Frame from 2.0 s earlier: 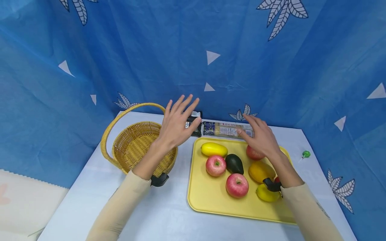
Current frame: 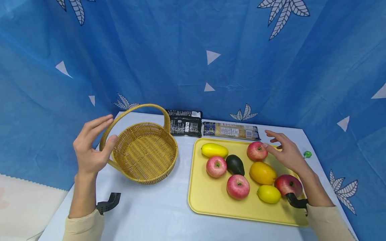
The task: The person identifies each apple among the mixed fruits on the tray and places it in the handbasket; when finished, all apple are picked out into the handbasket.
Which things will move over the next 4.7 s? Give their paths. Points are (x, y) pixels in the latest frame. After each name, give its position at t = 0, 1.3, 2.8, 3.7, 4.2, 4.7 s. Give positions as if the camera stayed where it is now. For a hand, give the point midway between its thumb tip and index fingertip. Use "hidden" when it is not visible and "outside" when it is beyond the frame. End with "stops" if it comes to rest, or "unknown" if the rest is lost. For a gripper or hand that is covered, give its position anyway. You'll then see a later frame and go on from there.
left hand: (112, 128) (104, 135) (100, 140) stops
right hand: (266, 139) (271, 144) (261, 148) (259, 150) stops

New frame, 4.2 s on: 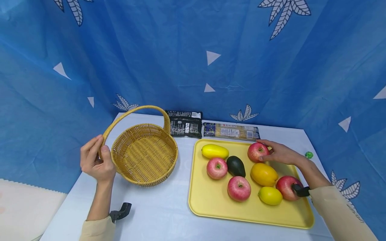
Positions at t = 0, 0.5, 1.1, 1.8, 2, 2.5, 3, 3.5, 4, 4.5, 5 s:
red apple: (258, 153) (258, 152) (258, 152) (258, 152) (258, 153) (258, 153) (258, 153) (259, 152) (258, 148) (255, 147) (251, 147)

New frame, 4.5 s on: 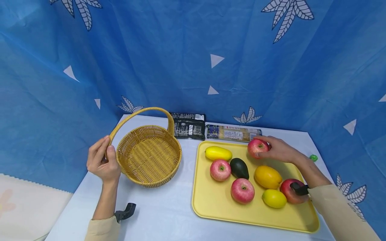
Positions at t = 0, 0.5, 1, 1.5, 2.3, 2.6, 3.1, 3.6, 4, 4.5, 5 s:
red apple: (258, 149) (254, 148) (250, 148) (245, 148) (240, 148) (237, 148) (231, 149) (224, 152) (220, 153) (211, 153) (205, 154)
right hand: (255, 148) (251, 148) (247, 148) (242, 148) (236, 148) (232, 148) (226, 149) (219, 153) (215, 155) (206, 155) (200, 156)

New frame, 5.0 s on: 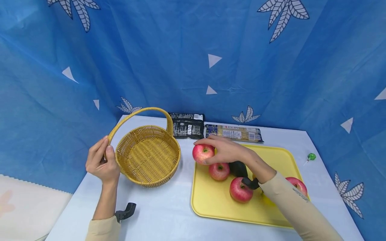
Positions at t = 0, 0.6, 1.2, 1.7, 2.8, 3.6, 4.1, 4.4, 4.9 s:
red apple: (203, 153) (196, 153) (187, 153) (180, 154) (173, 154) (158, 156) (154, 157) (154, 155) (153, 153)
right hand: (198, 155) (190, 155) (181, 154) (173, 155) (166, 155) (151, 158) (147, 159) (147, 156) (146, 155)

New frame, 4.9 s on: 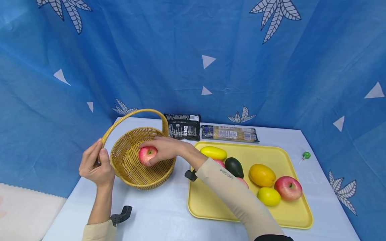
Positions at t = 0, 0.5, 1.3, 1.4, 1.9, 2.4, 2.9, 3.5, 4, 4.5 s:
red apple: (148, 155) (146, 157) (146, 158) (146, 158) (145, 158) (147, 157) (145, 161) (144, 162) (144, 162) (141, 163)

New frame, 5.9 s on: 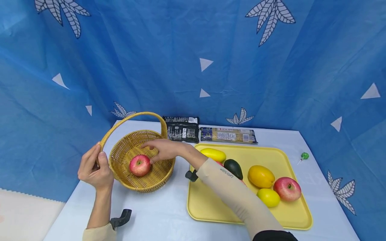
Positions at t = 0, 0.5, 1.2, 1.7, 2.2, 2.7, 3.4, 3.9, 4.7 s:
right hand: (143, 156) (152, 153) (173, 153) (189, 152) (197, 154) (205, 157) (212, 161) (214, 165) (212, 170)

